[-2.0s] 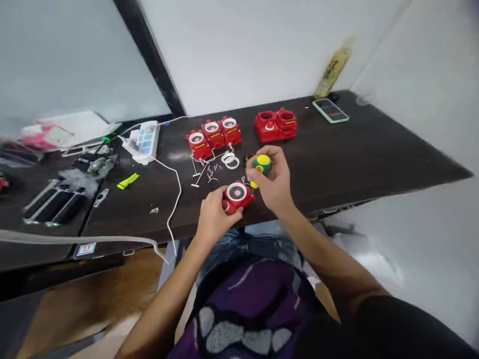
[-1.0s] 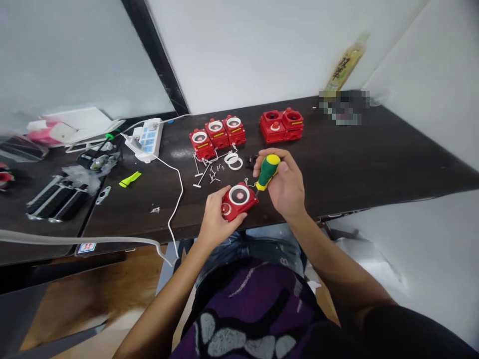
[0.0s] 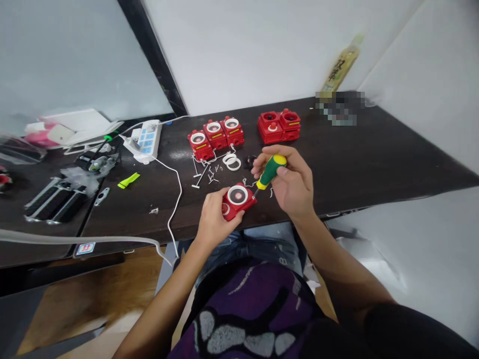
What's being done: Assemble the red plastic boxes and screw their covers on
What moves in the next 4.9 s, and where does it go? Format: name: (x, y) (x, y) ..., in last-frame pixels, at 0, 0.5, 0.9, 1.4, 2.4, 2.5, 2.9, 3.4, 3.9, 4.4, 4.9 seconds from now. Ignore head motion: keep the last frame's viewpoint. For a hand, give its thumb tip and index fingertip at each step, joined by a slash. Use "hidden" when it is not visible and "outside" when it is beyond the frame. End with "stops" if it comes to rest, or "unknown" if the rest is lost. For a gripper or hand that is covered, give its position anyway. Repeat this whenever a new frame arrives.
green and yellow screwdriver: (266, 177) (282, 166) (237, 151) (231, 156) (231, 156) (231, 154) (230, 157) (236, 155) (258, 159) (280, 159) (265, 202)
red box cover with white ring: (237, 200) (237, 200) (237, 200) (237, 199) (237, 200) (236, 200) (237, 200) (237, 199) (236, 198) (242, 198) (248, 194)
left hand: (240, 211)/(232, 191) (239, 211)/(231, 191) (241, 212)/(231, 190) (241, 211)/(232, 189) (240, 210)/(231, 190) (240, 210)/(231, 189) (240, 210)/(231, 190) (240, 210)/(231, 190) (238, 222)/(228, 188) (255, 222)/(231, 208) (250, 216)/(234, 211)
right hand: (281, 166)/(267, 151) (311, 150)/(300, 140) (249, 137)/(249, 133) (237, 146)/(242, 144) (234, 150)/(240, 144) (238, 148)/(243, 143) (237, 147)/(242, 145) (248, 141)/(251, 142) (270, 133)/(267, 136) (305, 127)/(294, 134) (286, 179)/(268, 194)

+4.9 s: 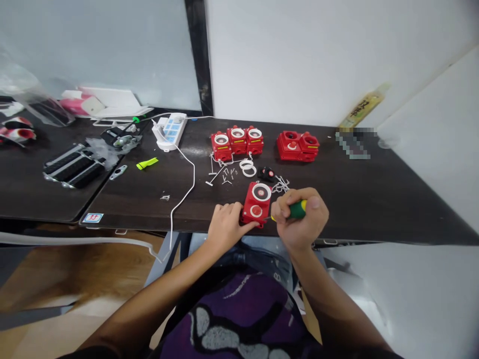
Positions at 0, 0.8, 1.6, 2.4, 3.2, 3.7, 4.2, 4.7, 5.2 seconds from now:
green and yellow screwdriver: (289, 211) (295, 210) (277, 205) (290, 207) (278, 201) (273, 201) (282, 201) stops
left hand: (257, 224)/(241, 215) (255, 223)/(241, 218) (254, 222)/(241, 216) (256, 221)/(241, 205) (255, 224)/(244, 195) stops
right hand: (315, 194)/(292, 205) (317, 195)/(294, 204) (286, 201)/(280, 192) (273, 210)/(289, 198) (291, 198)/(275, 193) (269, 209)/(268, 192) (283, 201)/(282, 187) (302, 188)/(283, 185) (283, 207)/(277, 191)

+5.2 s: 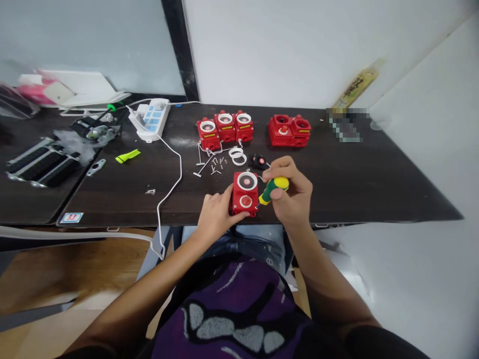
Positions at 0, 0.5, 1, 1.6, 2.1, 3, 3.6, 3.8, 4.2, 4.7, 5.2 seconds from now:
right hand: (269, 194)/(264, 178) (285, 189)/(268, 182) (274, 193)/(265, 178) (276, 196)/(268, 181) (276, 188)/(288, 174) (285, 175)/(267, 170) (285, 180)/(267, 167) (283, 191)/(278, 175) (275, 182)/(263, 167) (262, 186)/(271, 174) (267, 182)/(280, 175)

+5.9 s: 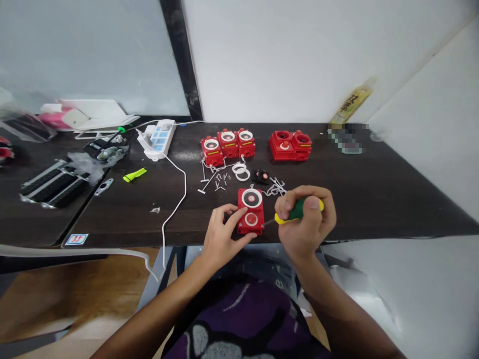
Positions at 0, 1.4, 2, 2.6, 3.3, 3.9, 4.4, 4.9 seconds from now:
green and yellow screwdriver: (293, 211) (296, 208) (298, 214) (278, 222) (270, 229) (270, 221) (262, 210) (273, 214)
left hand: (252, 231)/(247, 209) (222, 184)/(224, 184) (227, 193)/(231, 183) (249, 210)/(250, 198) (248, 210)/(242, 198) (250, 213)/(240, 200) (247, 222)/(238, 195) (248, 223)/(237, 197)
right hand: (307, 196)/(298, 197) (309, 189)/(302, 194) (312, 195)/(305, 199) (307, 206)/(285, 210) (287, 212)/(268, 218) (283, 201)/(266, 207) (266, 188)/(259, 184) (269, 201)/(265, 200)

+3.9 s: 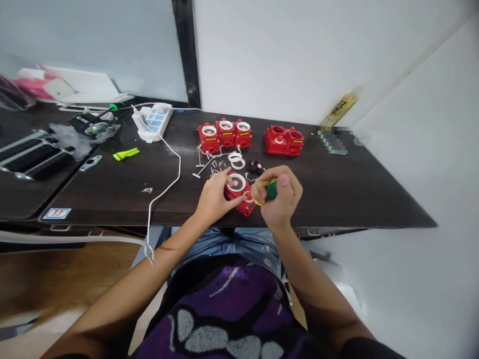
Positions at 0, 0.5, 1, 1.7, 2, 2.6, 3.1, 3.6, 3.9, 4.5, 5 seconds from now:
green and yellow screwdriver: (266, 192) (259, 184) (269, 186) (261, 184) (260, 182) (258, 187) (268, 182) (255, 184) (268, 181) stops
left hand: (244, 196)/(235, 184) (240, 205)/(234, 178) stops
right hand: (280, 173)/(263, 181) (266, 162)/(258, 161) (268, 172)/(263, 175) (263, 165)/(254, 170) (247, 178)/(252, 172) (265, 173)/(249, 174) (267, 170)/(272, 167) (264, 166)/(247, 169) (278, 159)/(273, 165) (262, 186)/(261, 171) (288, 158)/(264, 162)

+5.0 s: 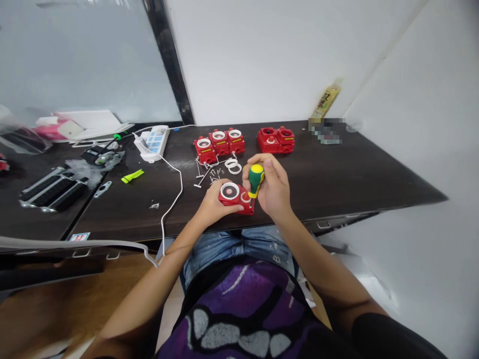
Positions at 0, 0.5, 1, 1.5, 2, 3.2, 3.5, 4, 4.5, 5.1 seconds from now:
green and yellow screwdriver: (254, 182) (252, 183) (248, 185) (250, 183) (271, 179) (254, 177) (230, 167) (224, 171) (260, 161) (269, 191)
red box cover with white ring: (237, 196) (236, 196) (237, 197) (236, 197) (237, 197) (237, 196) (239, 195) (236, 193) (235, 192) (208, 190)
left hand: (242, 208)/(231, 185) (243, 208)/(231, 185) (242, 208)/(231, 185) (242, 207)/(231, 185) (242, 207)/(231, 185) (244, 208)/(231, 184) (242, 209)/(231, 184) (240, 208)/(229, 183) (240, 207)/(226, 181) (199, 203)/(196, 178)
right hand: (269, 157)/(251, 164) (263, 160)/(247, 172) (247, 169)/(239, 168) (239, 177)/(245, 167) (284, 161)/(269, 159) (243, 181)/(242, 182) (227, 173)/(225, 174) (222, 177)/(219, 179) (242, 163)/(242, 163) (257, 183)/(257, 176)

